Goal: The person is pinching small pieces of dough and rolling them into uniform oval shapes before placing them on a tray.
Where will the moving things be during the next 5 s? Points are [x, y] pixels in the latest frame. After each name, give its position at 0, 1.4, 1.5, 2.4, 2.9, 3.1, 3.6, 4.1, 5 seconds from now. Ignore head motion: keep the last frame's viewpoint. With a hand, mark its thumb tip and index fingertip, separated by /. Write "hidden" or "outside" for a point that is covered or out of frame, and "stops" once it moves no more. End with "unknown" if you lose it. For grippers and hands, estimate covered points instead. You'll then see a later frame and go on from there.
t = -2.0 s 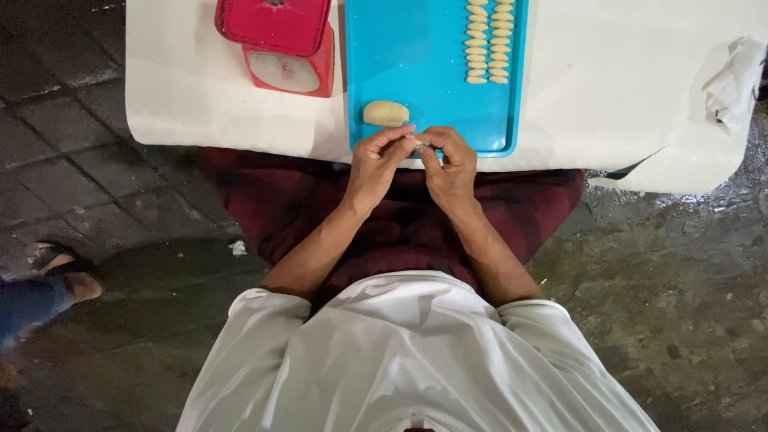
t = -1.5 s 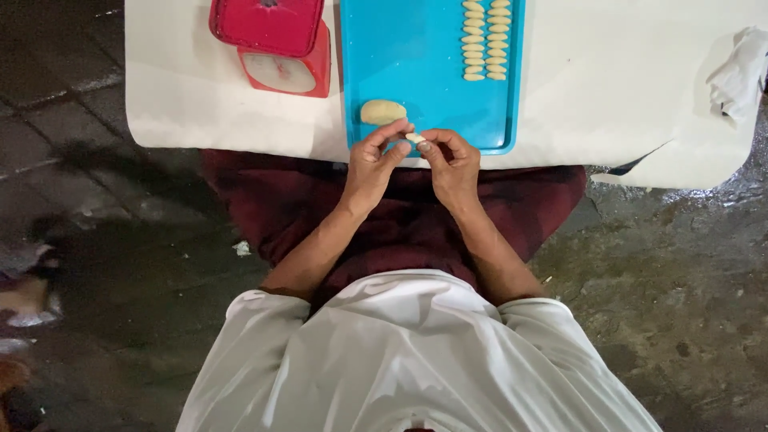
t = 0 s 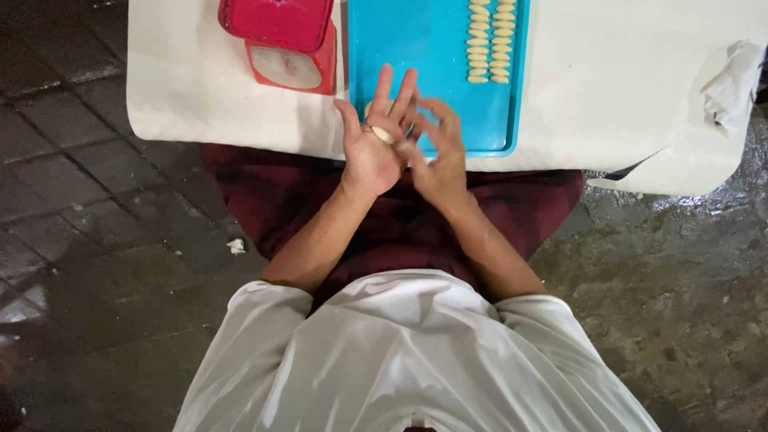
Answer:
tapered oval dough piece: [382, 134] [416, 134] [417, 133] [492, 96] [496, 87] stops
left hand: [335, 102]/[390, 68] [415, 146]/[411, 120] [413, 142]/[412, 124] [386, 134]/[384, 118] [379, 139]/[381, 125] [379, 138]/[381, 125] [387, 136]/[386, 122] [396, 116]/[397, 102] [401, 112]/[399, 109]
right hand: [402, 146]/[407, 111] [423, 136]/[422, 126] [424, 135]/[423, 126] [498, 105]/[499, 98] [500, 95]/[503, 91] [503, 94]/[504, 89] [493, 99]/[494, 93] [412, 119]/[404, 113] [419, 122]/[408, 114]

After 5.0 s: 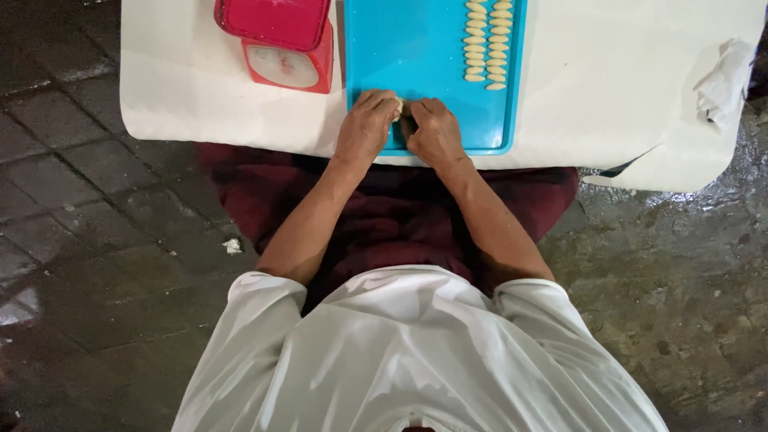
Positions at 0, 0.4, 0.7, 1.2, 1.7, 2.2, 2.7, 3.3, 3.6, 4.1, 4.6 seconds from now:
small pinch of dough: hidden [405, 109] [423, 116] [413, 121] [336, 63] [302, 2] [309, 13] [404, 124] [405, 141] [402, 158] [407, 158]
left hand: [400, 108]/[398, 105] [399, 104]/[399, 98] [407, 113]/[405, 100] [410, 122]/[417, 110] [339, 72]/[337, 65] [232, 6]/outside outside [399, 122]/[402, 117] [407, 149]/[405, 131] [398, 161]/[398, 166] [402, 160]/[408, 156]
right hand: [418, 118]/[407, 111] [421, 114]/[415, 115] [431, 120]/[421, 118] [416, 125]/[415, 124] [421, 122]/[422, 123] [419, 124]/[424, 120] [408, 131]/[404, 123] [412, 128]/[400, 122] [410, 141]/[406, 137] [400, 161]/[398, 147] [406, 161]/[403, 153]

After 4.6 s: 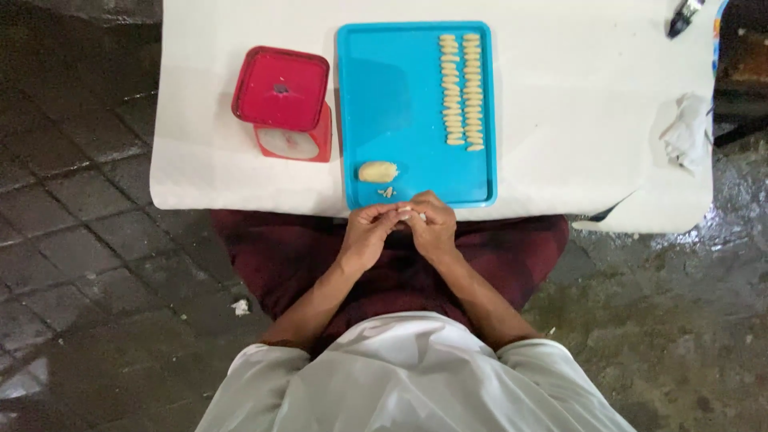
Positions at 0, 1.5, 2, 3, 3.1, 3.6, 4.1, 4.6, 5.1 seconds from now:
small pinch of dough: [404, 210] [376, 182] [395, 188] [404, 189] [406, 189] [407, 192] [401, 183] [403, 191] [406, 188]
left hand: [399, 212]/[405, 208] [373, 185]/[375, 175] [394, 187]/[398, 185] [401, 193]/[401, 184] [402, 194]/[404, 187] [402, 194]/[404, 187] [399, 186]/[402, 171] [396, 188]/[398, 185] [400, 186]/[406, 171]
right hand: [403, 213]/[400, 206] [406, 187]/[406, 184] [399, 190]/[397, 185] [411, 186]/[404, 188] [413, 187]/[412, 184] [410, 192]/[403, 197] [406, 189]/[404, 184] [400, 196]/[401, 191] [415, 183]/[406, 188]

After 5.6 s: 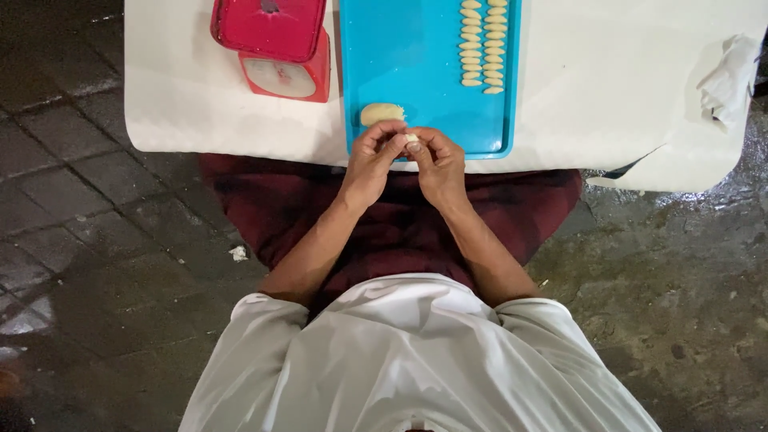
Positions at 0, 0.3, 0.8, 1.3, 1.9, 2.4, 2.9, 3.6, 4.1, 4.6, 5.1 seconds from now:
small pinch of dough: [410, 139] [410, 145] [416, 141] [416, 149] [426, 156] [412, 150] [409, 150] [418, 162] [417, 167] [411, 157] [414, 160]
left hand: [403, 136]/[409, 130] [406, 136]/[409, 147] [407, 145]/[411, 137] [412, 145]/[416, 131] [415, 150]/[421, 167] [411, 141]/[412, 154] [407, 149]/[410, 144] [418, 161]/[425, 148] [414, 161]/[409, 175] [404, 151]/[412, 156] [409, 151]/[415, 154]
right hand: [411, 142]/[411, 130] [408, 148]/[410, 136] [416, 143]/[421, 134] [420, 149]/[409, 147] [424, 160]/[417, 147] [413, 153]/[409, 140] [414, 151]/[406, 142] [426, 150]/[431, 153] [415, 171]/[413, 158] [425, 159]/[412, 149] [413, 162]/[414, 146]

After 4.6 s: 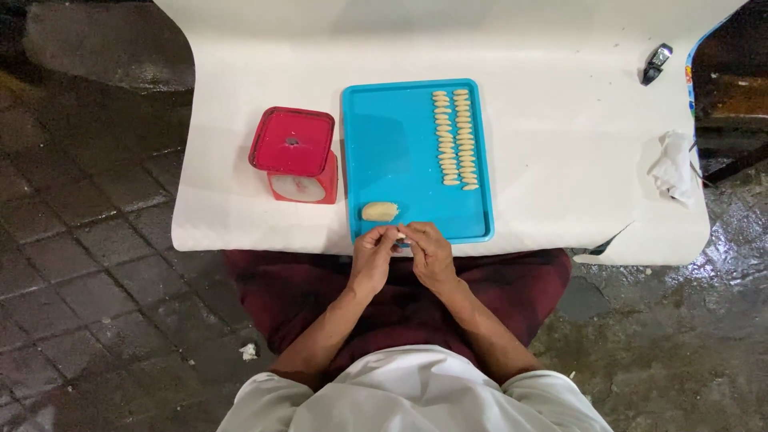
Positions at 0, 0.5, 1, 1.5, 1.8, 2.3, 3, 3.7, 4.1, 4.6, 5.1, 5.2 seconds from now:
small pinch of dough: [400, 235] [401, 237] [406, 232] [410, 239] [403, 230] [406, 236] [405, 240] [398, 233] [399, 229] [404, 223] [399, 211] [397, 210]
left hand: [395, 231]/[403, 235] [397, 231]/[404, 233] [402, 235]/[404, 231] [406, 237]/[414, 230] [398, 229]/[399, 228] [405, 231]/[398, 226] [397, 227]/[404, 242] [394, 226]/[396, 227] [397, 225]/[401, 226] [398, 223]/[399, 220] [399, 212]/[398, 204] [397, 211]/[397, 203]
right hand: [409, 236]/[398, 228] [400, 239]/[399, 226] [411, 229]/[404, 231] [415, 231]/[425, 230] [408, 232]/[409, 227] [400, 240]/[397, 239] [391, 249]/[396, 223] [401, 237]/[393, 219] [402, 231]/[401, 220] [406, 220]/[398, 220] [398, 216]/[395, 212] [397, 217]/[394, 219]

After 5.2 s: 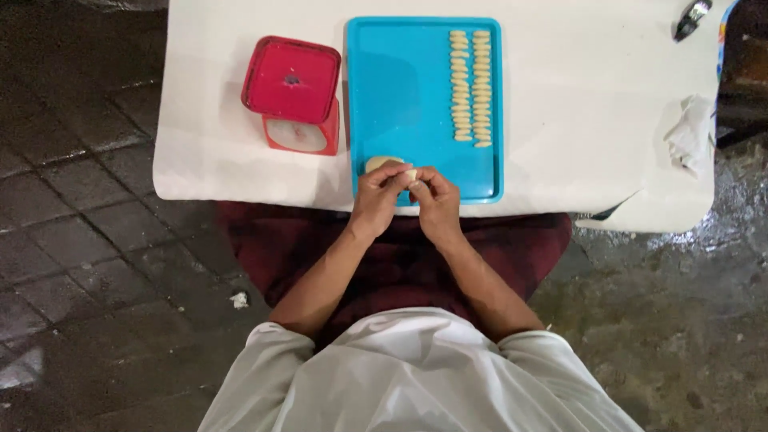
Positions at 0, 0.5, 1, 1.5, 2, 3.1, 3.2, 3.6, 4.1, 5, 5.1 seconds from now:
small pinch of dough: [412, 175] [413, 170] [415, 174] [408, 175] [411, 181] [414, 190] [413, 190] [413, 195] [385, 178] [407, 193] [402, 189]
left hand: [411, 176]/[411, 167] [406, 170]/[409, 163] [409, 171]/[417, 180] [405, 176]/[407, 172] [408, 186]/[407, 170] [404, 193]/[406, 183] [405, 194]/[407, 185] [407, 198]/[407, 187] [386, 178]/[389, 173] [405, 196]/[407, 185] [401, 192]/[401, 182]
right hand: [411, 183]/[408, 184] [417, 172]/[416, 169] [418, 179]/[422, 167] [413, 174]/[412, 167] [416, 181]/[417, 175] [408, 196]/[412, 192] [408, 193]/[413, 186] [418, 185]/[419, 184] [411, 188]/[415, 177] [401, 199]/[410, 185] [402, 198]/[411, 180]

